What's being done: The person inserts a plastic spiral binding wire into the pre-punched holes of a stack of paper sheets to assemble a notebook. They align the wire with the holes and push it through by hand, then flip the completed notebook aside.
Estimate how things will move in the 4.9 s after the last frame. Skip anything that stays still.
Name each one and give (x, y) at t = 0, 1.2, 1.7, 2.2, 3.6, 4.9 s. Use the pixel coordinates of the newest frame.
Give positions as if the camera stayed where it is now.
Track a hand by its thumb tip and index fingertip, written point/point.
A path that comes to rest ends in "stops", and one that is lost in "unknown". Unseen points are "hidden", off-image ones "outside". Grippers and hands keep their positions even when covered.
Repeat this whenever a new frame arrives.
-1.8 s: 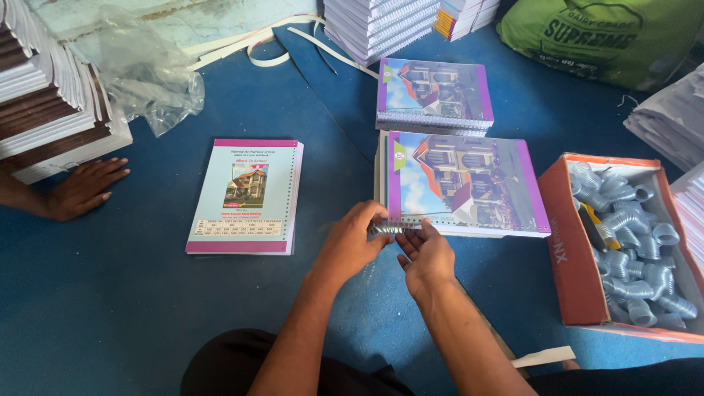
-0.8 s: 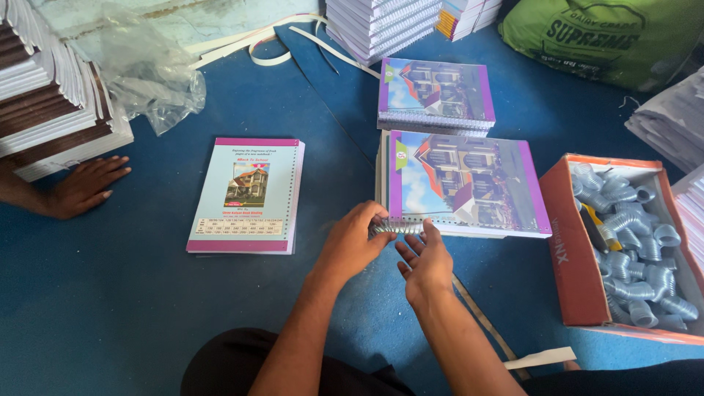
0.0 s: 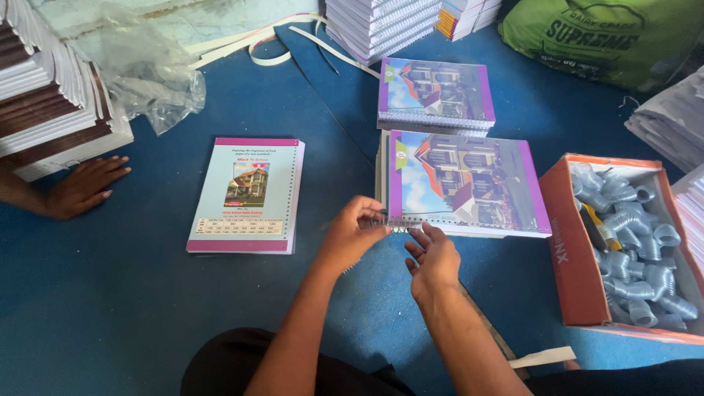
left hand: (389, 230)/(381, 208) (399, 233)/(385, 202) (397, 218)/(384, 205) (395, 235)/(379, 193) (395, 229)/(381, 197) (399, 234)/(381, 201)
right hand: (430, 225)/(422, 223) (421, 218)/(412, 223) (422, 217)/(408, 234) (421, 220)/(412, 222) (411, 224)/(413, 222) (415, 224)/(414, 223)

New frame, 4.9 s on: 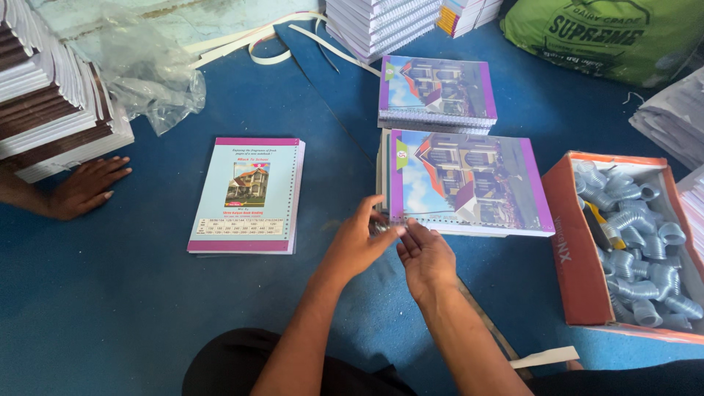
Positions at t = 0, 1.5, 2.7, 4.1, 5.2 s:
right hand: (416, 221)/(415, 219) (430, 223)/(425, 224) (434, 215)/(419, 231) stops

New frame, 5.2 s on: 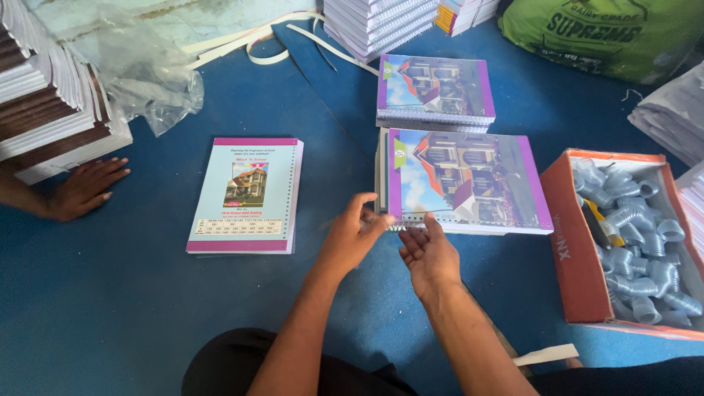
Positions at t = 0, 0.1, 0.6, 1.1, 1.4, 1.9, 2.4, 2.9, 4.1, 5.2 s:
left hand: (391, 220)/(375, 196) (396, 237)/(376, 193) (397, 231)/(376, 193) (390, 221)/(379, 200) (395, 235)/(382, 193) (394, 233)/(380, 197) (393, 237)/(380, 198) (392, 241)/(381, 195) (389, 231)/(380, 186) (390, 237)/(383, 200)
right hand: (431, 216)/(418, 221) (432, 213)/(415, 226) (418, 218)/(418, 217) (423, 226)/(415, 226) (418, 218)/(413, 226) (438, 228)/(434, 226) (441, 221)/(430, 222) (439, 212)/(422, 230) (436, 212)/(424, 220) (422, 215)/(420, 218)

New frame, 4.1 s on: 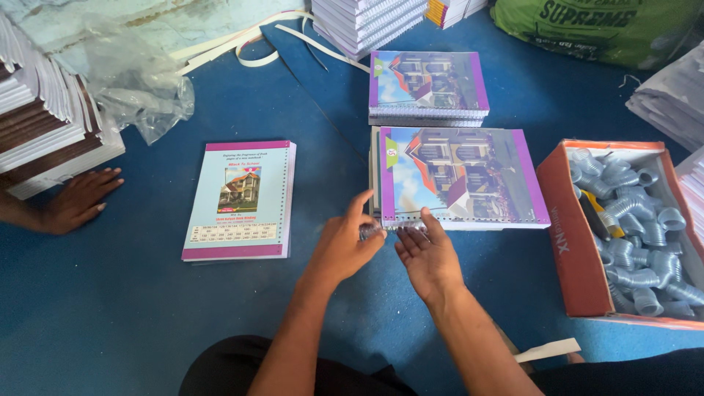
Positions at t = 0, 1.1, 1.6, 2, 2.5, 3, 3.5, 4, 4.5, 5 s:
left hand: (381, 236)/(370, 190) (382, 242)/(373, 205) (383, 225)/(377, 216) (382, 238)/(376, 222) stops
right hand: (428, 214)/(417, 222) (414, 217)/(412, 220) (410, 223)/(412, 218) (413, 217)/(410, 225) (436, 232)/(434, 229) (436, 214)/(426, 224) (429, 215)/(418, 217) (417, 210)/(411, 221) (410, 219)/(409, 216) (416, 221)/(411, 216)

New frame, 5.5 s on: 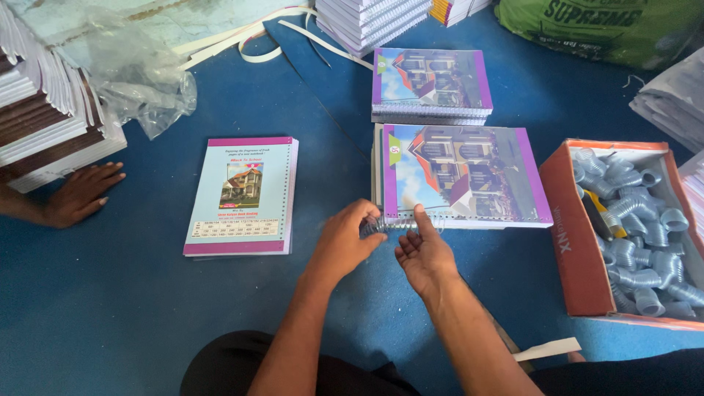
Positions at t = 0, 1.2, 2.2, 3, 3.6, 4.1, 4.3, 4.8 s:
clear plastic spiral binding coil: (385, 224) (393, 225) (412, 216) (393, 201) (389, 210) stops
left hand: (386, 238)/(375, 217) (390, 234)/(378, 213) (412, 219)/(410, 212) (428, 201)/(425, 213) (399, 199)/(404, 206) (411, 197)/(405, 211) (406, 196)/(406, 207) (417, 202)/(402, 205)
right hand: (420, 209)/(411, 223) (442, 229)/(438, 228) (445, 207)/(438, 208) (444, 192)/(430, 200) (450, 205)/(431, 214) (450, 204)/(436, 211) (450, 207)/(432, 213) (438, 211)/(435, 202)

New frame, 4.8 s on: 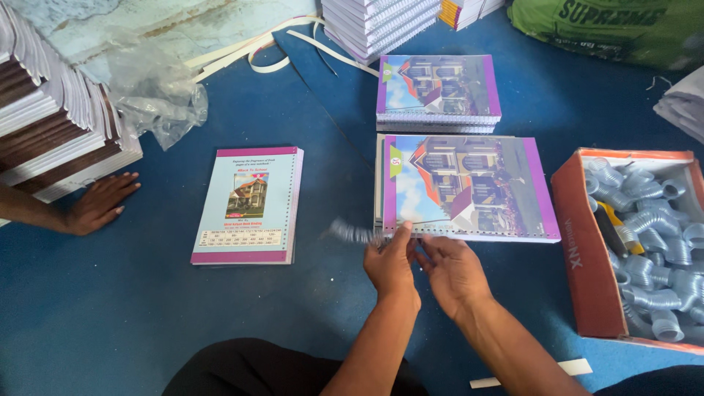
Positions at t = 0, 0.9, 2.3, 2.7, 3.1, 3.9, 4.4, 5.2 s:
left hand: (409, 226)/(396, 227) (408, 222)/(404, 235) (398, 226)/(398, 232) (395, 219)/(399, 236) (394, 219)/(399, 233) (404, 231)/(399, 224) (401, 222)/(398, 230) (401, 225)/(405, 235)
right hand: (431, 237)/(430, 225) (425, 240)/(427, 228) (437, 228)/(433, 242) (445, 241)/(443, 245) (450, 235)/(448, 244) (452, 215)/(433, 238) (437, 230)/(436, 233) (432, 233)/(433, 234)

